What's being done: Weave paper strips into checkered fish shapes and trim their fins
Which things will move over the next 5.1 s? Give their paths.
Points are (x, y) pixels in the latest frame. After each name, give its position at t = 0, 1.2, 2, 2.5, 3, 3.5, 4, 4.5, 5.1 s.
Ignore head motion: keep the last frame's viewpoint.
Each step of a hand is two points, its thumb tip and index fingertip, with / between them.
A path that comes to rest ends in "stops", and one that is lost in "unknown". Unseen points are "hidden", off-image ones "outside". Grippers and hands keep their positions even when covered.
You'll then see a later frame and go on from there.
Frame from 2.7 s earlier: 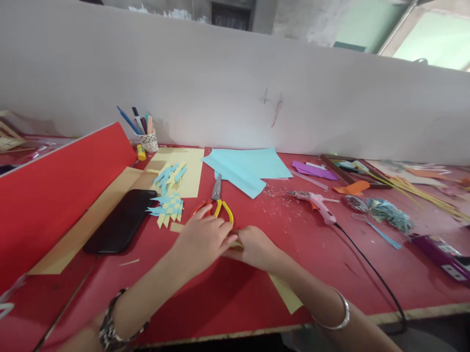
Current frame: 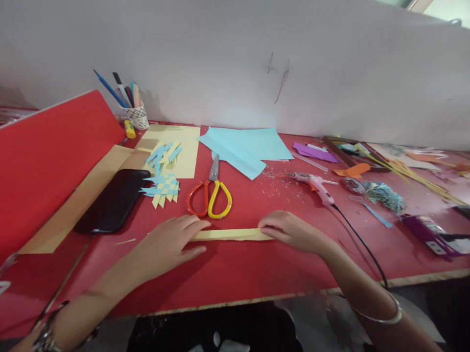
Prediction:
wide yellow paper strip: (230, 235) (243, 262) (239, 272) (241, 271) (241, 264) (240, 264) (246, 260) (243, 258) (244, 249)
left hand: (203, 242)/(207, 228) (240, 192)/(237, 197) (240, 193)/(234, 209) (235, 188)/(227, 205) (242, 196)/(238, 209) (240, 195)/(237, 209) (239, 195)/(224, 209) (240, 195)/(231, 211) (243, 199)/(235, 214)
right hand: (260, 228)/(262, 238) (237, 189)/(244, 201) (238, 195)/(240, 208) (237, 197)/(242, 209) (240, 193)/(246, 208) (239, 198)/(244, 213) (246, 194)/(251, 209) (240, 199)/(249, 211) (244, 193)/(251, 208)

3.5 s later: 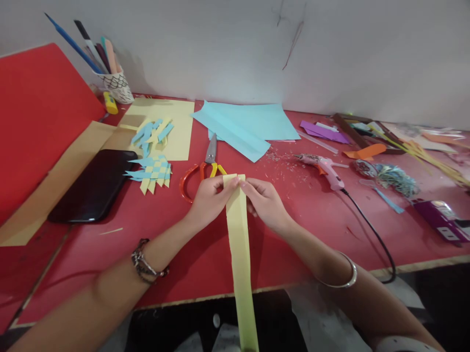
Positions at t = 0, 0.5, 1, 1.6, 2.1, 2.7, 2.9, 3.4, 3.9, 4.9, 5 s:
wide yellow paper strip: (241, 256) (248, 252) (245, 250) (245, 239) (235, 237) (234, 233) (231, 233) (241, 226) (236, 222) (242, 213) (243, 217)
narrow curled yellow paper strip: hidden (249, 177) (245, 174) (252, 171) (244, 167) (246, 167) (247, 167) (254, 165) (251, 164) (258, 163) (259, 162)
left hand: (241, 179)/(237, 195) (241, 179)/(223, 195) (241, 179)/(231, 197) (245, 184)/(235, 201) (243, 181)/(236, 193) (245, 183)/(237, 194) (243, 184)/(234, 196) (245, 186)/(234, 199) (239, 182)/(227, 199) (241, 181)/(233, 198) (246, 187)/(237, 202)
right hand: (240, 183)/(246, 200) (248, 178)/(254, 196) (241, 183)/(251, 198) (245, 177)/(254, 194) (241, 183)/(254, 199) (244, 183)/(254, 199) (243, 183)/(253, 199) (248, 180)/(257, 197) (243, 184)/(251, 199) (250, 176)/(254, 197) (252, 174)/(256, 195)

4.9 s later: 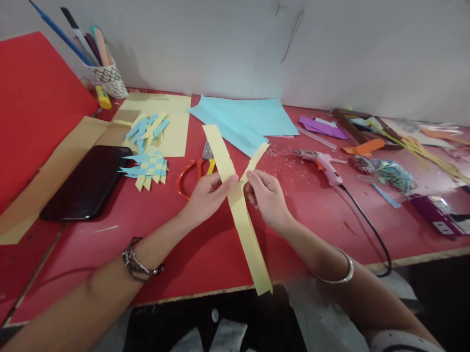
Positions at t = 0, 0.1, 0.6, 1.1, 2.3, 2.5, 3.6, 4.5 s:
wide yellow paper strip: (239, 209) (241, 213) (237, 209) (240, 205) (235, 194) (233, 193) (231, 173) (228, 170)
narrow curled yellow paper strip: (256, 158) (257, 157) (245, 163) (252, 166) (245, 162) (250, 159) (255, 156) (258, 157)
left hand: (238, 177)/(231, 194) (243, 183)/(234, 198) (239, 180)/(229, 198) (242, 182)/(232, 199) (238, 181)/(227, 197) (235, 177)/(227, 194) (242, 184)/(236, 201) (239, 181)/(228, 204)

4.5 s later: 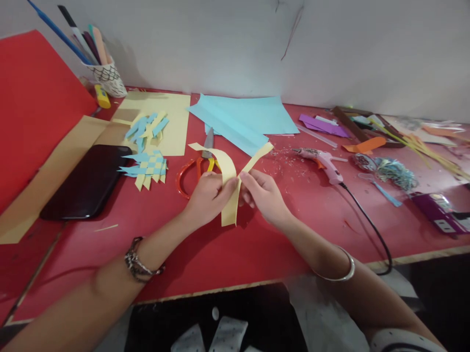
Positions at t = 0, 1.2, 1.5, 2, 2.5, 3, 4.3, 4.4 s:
wide yellow paper strip: (228, 168) (226, 165) (224, 166) (219, 162) (218, 160) (217, 162) (212, 156) (213, 157)
narrow curled yellow paper strip: (257, 155) (252, 153) (260, 149) (254, 142) (252, 137) (256, 136) (252, 135) (247, 138)
left hand: (238, 179)/(228, 203) (235, 175)/(222, 197) (240, 179)/(226, 196) (231, 173)/(220, 192) (242, 180)/(224, 197) (243, 182)/(229, 196) (227, 170)/(218, 189) (229, 170)/(225, 186)
right hand: (240, 172)/(246, 190) (239, 177)/(245, 194) (244, 172)/(248, 190) (241, 176)/(246, 192) (240, 176)/(248, 194) (246, 172)/(253, 189) (251, 171)/(258, 189) (246, 175)/(256, 191)

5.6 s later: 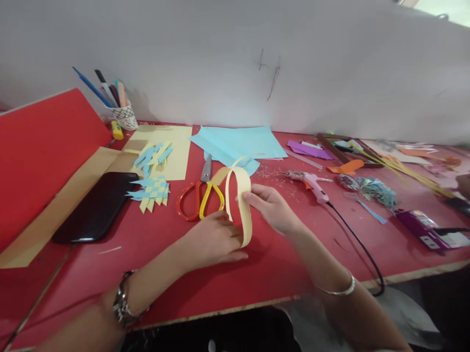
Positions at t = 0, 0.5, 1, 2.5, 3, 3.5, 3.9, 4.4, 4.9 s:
wide yellow paper strip: (243, 188) (238, 232) (234, 247) (213, 250) stops
left hand: (248, 251)/(234, 247) (223, 251)/(232, 248) (220, 251)/(228, 254) (196, 254)/(196, 265) (185, 250)/(175, 264) (179, 251)/(162, 268) (179, 251)/(158, 270) (166, 258)/(154, 269) (164, 258)/(151, 270)
right hand: (242, 193)/(241, 202) (246, 240)/(250, 253) (242, 253)/(239, 256) (225, 251)/(224, 258) (220, 245)/(226, 251) (216, 246)/(225, 252) stops

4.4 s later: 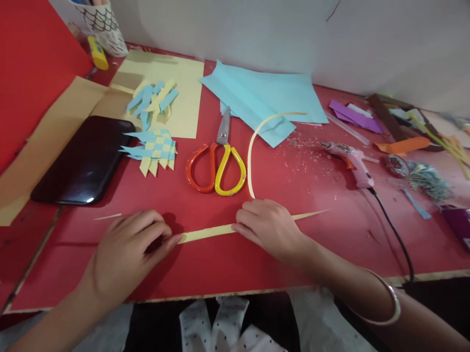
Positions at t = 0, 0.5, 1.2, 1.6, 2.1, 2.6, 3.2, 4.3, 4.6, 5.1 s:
wide yellow paper strip: (226, 230) (227, 230) (230, 228) (229, 228) (238, 228) (245, 226) stops
left hand: (176, 234)/(162, 243) (173, 234)/(158, 243) (204, 266)/(217, 242) (204, 293)/(212, 240) (193, 285)/(203, 240) (248, 280)/(242, 232) (250, 278)/(253, 227) (247, 271)/(247, 227) (242, 269)/(245, 227) (246, 271)/(244, 227)
right hand: (233, 222)/(244, 228) (233, 223)/(243, 228) (232, 223)/(241, 226) (231, 223)/(241, 228) (257, 227)/(262, 227) (278, 223)/(280, 227) (301, 218)/(306, 227) (313, 214)/(319, 223) (319, 213)/(321, 222) (264, 285)/(255, 232)

